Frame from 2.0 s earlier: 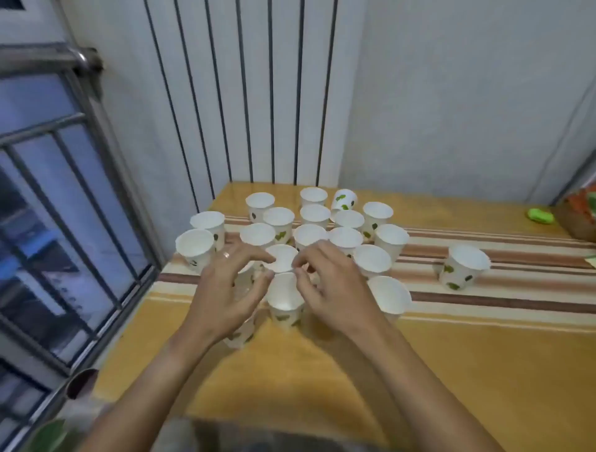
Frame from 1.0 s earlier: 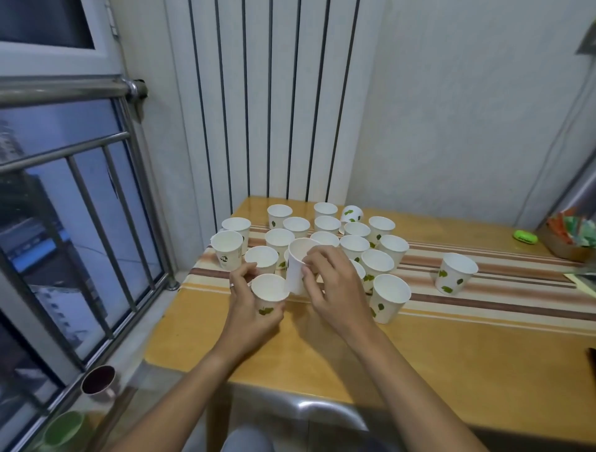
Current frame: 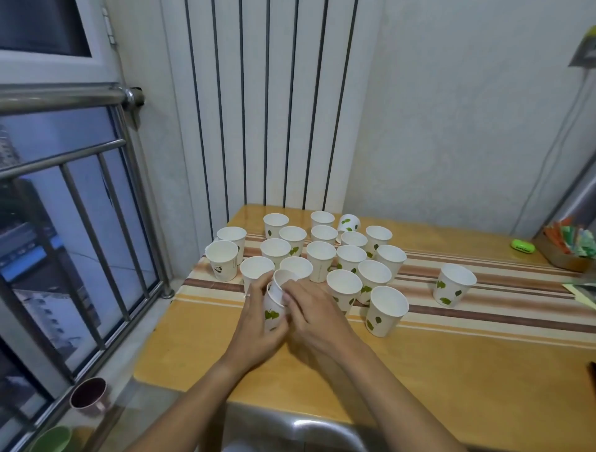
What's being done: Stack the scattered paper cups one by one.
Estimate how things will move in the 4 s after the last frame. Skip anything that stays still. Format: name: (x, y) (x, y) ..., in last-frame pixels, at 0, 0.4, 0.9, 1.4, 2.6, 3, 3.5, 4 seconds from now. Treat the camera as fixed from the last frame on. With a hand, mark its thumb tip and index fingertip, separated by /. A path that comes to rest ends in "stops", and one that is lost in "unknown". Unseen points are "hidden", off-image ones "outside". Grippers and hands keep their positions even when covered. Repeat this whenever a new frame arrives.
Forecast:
white paper cup with green leaves: (274, 311) (271, 310) (274, 305) (275, 304) (276, 310) (297, 304) stops
white paper cup with green leaves: (296, 268) (296, 268) (295, 272) (300, 260) (287, 289) (302, 284) (307, 284) hidden
white paper cup with green leaves: (343, 289) (343, 289) (343, 289) (343, 289) (343, 289) (342, 292) (340, 285) (325, 266)
left hand: (289, 310)/(274, 272) (286, 309)/(277, 279) (287, 313)/(274, 276) (287, 310)/(273, 265) (291, 314)/(281, 275) (308, 311)/(294, 270) stops
right hand: (287, 293)/(285, 297) (285, 297)/(285, 300) (314, 281)/(306, 269) (311, 268)/(310, 269) (296, 302)/(292, 300) (344, 285)/(345, 282) (334, 289)/(335, 291) (337, 267)/(335, 269)

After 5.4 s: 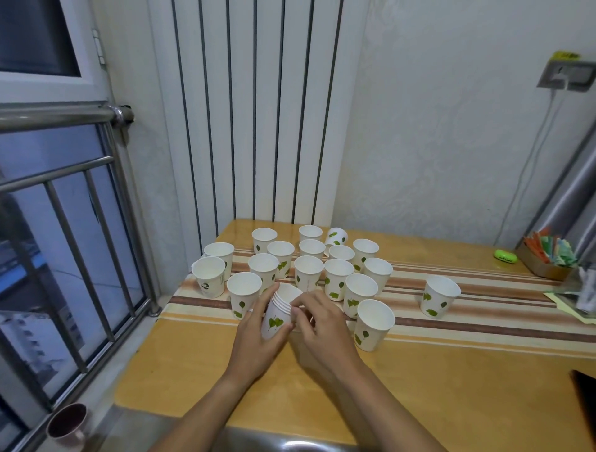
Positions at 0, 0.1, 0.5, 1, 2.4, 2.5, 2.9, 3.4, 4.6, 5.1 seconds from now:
white paper cup with green leaves: (277, 318) (280, 319) (285, 321) (285, 320) (278, 322) (278, 322) (291, 305) (300, 295) (305, 291) (300, 294)
white paper cup with green leaves: (372, 324) (372, 324) (371, 316) (339, 291) (292, 299) (291, 299) (302, 280) (313, 267) (315, 259) (310, 266)
white paper cup with green leaves: (336, 238) (336, 238) (336, 238) (336, 238) (336, 238) (336, 238) (336, 238) hidden (332, 233) (334, 220)
left hand: (291, 321)/(278, 283) (292, 324)/(279, 283) (296, 328)/(284, 284) (297, 327)/(285, 283) (289, 323)/(284, 281) (290, 323)/(285, 282) (300, 312)/(293, 274) (310, 299)/(296, 265) (314, 297)/(299, 260) (310, 300)/(294, 264)
right hand: (297, 308)/(294, 307) (311, 301)/(307, 295) (354, 322)/(376, 302) (321, 291)/(343, 266) (290, 307)/(290, 285) (288, 309)/(288, 285) (294, 292)/(295, 271) (332, 238)/(330, 237) (333, 239)/(334, 232) (347, 215)/(339, 205)

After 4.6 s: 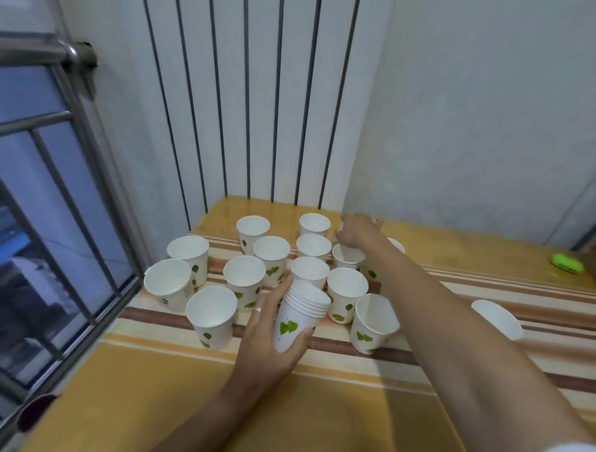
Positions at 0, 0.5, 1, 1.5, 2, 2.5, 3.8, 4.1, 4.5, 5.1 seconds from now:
white paper cup with green leaves: (296, 322) (289, 327) (274, 357) (272, 361) (280, 358) (281, 358) (280, 354) (279, 351) (278, 354) (277, 359)
white paper cup with green leaves: (343, 229) (347, 217) (293, 305) (287, 330) (299, 330) (300, 330) hidden hidden hidden hidden
white paper cup with green leaves: (372, 323) (372, 323) (372, 323) (372, 323) (371, 322) (370, 316) (301, 323) (299, 320) hidden hidden
white paper cup with green leaves: (345, 294) (345, 294) (345, 294) (345, 294) (345, 294) (345, 294) (345, 302) (352, 305) (329, 292) (299, 321)
left hand: (309, 329)/(292, 276) (302, 336)/(283, 283) (291, 361)/(268, 303) (292, 362)/(277, 305) (295, 369)/(279, 309) (295, 368)/(280, 309) (293, 364)/(277, 304) (292, 361)/(276, 303) (293, 364)/(276, 305) (292, 367)/(278, 306)
right hand: (343, 234)/(346, 223) (365, 208)/(354, 193) (321, 295)/(306, 282) (302, 339)/(286, 323) (351, 324)/(383, 296) (356, 323)/(387, 292) (352, 310)/(355, 298) (360, 306)/(362, 311) (350, 296)/(352, 303) (303, 319)/(296, 311)

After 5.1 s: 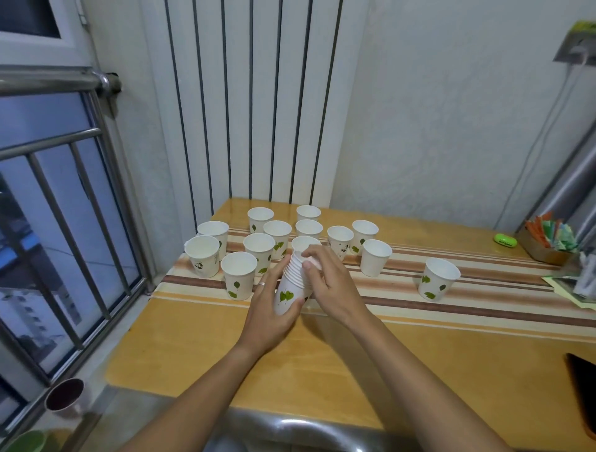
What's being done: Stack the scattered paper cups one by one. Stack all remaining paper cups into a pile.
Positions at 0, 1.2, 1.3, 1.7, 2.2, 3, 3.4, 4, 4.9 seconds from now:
white paper cup with green leaves: (291, 291) (289, 283) (289, 283) (290, 287) (287, 291) (296, 283) (301, 281) (304, 282) (300, 278)
white paper cup with green leaves: (304, 244) (316, 244) (321, 240) (310, 238) (295, 260) (298, 256) (303, 256) (307, 256) hidden
white paper cup with green leaves: (238, 275) (238, 275) (238, 275) (238, 275) (238, 275) (238, 275) (241, 271) (283, 231) (293, 250)
left hand: (301, 297)/(290, 254) (295, 292)/(282, 250) (295, 293)/(282, 249) (298, 293)/(283, 250) (301, 291)/(285, 250) (250, 286)/(237, 259) (247, 283)/(238, 278) (281, 239)/(272, 234) (293, 264)/(290, 257)
right hand: (308, 260)/(302, 258) (324, 254)/(324, 255) (331, 247)/(331, 249) (332, 241)/(328, 242) (299, 278)/(294, 257) (289, 280)/(298, 251) (285, 292)/(313, 253) (288, 292)/(310, 260) (285, 284)/(304, 253)

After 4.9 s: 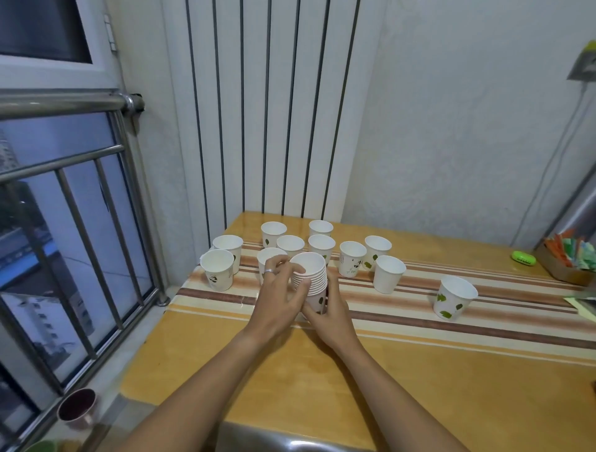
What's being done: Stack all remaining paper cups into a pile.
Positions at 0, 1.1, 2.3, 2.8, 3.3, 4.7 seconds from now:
white paper cup with green leaves: (314, 294) (308, 287) (312, 300) (308, 295) (302, 284) (309, 293)
white paper cup with dark marking: (218, 268) (225, 265) (299, 260) (295, 265) (294, 259) hidden
white paper cup with green leaves: (228, 248) (228, 248) (228, 248) (228, 248) (229, 251) (292, 246)
left hand: (307, 280)/(304, 272) (238, 269)/(211, 257) (308, 266)/(293, 242) (295, 269)/(286, 253) (233, 274)/(220, 249) (286, 249)/(282, 253)
right hand: (299, 300)/(317, 268) (296, 302)/(318, 264) (296, 304)/(316, 266) (293, 302)/(313, 261) (292, 295)/(309, 260) (297, 303)/(315, 264)

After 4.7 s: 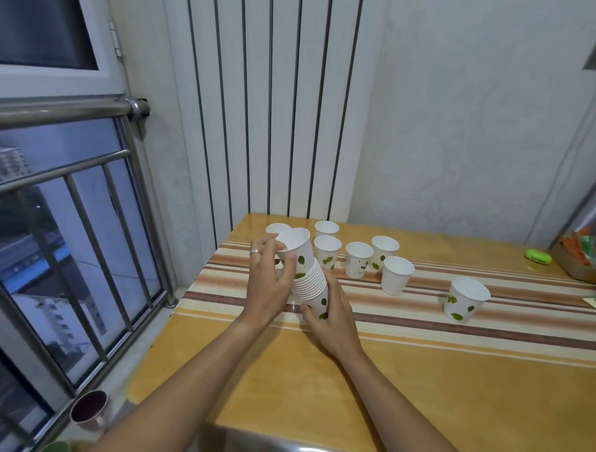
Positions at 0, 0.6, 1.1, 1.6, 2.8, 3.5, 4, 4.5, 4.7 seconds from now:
white paper cup with green leaves: (315, 296) (316, 287) (316, 285) (316, 288) (309, 286) (269, 278) (274, 277) (273, 271) (268, 270)
white paper cup with green leaves: (296, 249) (308, 256) (308, 253) (309, 258) hidden hidden hidden hidden hidden
white paper cup with green leaves: (272, 263) (272, 263) (270, 258) (285, 233) (313, 256) (271, 246) (274, 245) hidden hidden
white paper cup with green leaves: (295, 246) (295, 246) (295, 246) (295, 246) (295, 246) (296, 246) (297, 223) (280, 240) (274, 241)
left hand: (290, 252)/(286, 255) (286, 264)/(285, 255) (267, 268)/(264, 266) (279, 243)/(275, 243) (322, 297)/(297, 253) (285, 287)/(253, 242) (289, 283)/(270, 250) (289, 278)/(271, 245) (285, 276)/(265, 246)
right hand: (303, 306)/(320, 266) (307, 301)/(326, 265) (306, 299)/(326, 264) (304, 301)/(326, 265) (311, 303)/(317, 275) (302, 265)/(295, 248) (315, 231)/(311, 230) (296, 249)/(289, 248) (294, 252)/(284, 246)

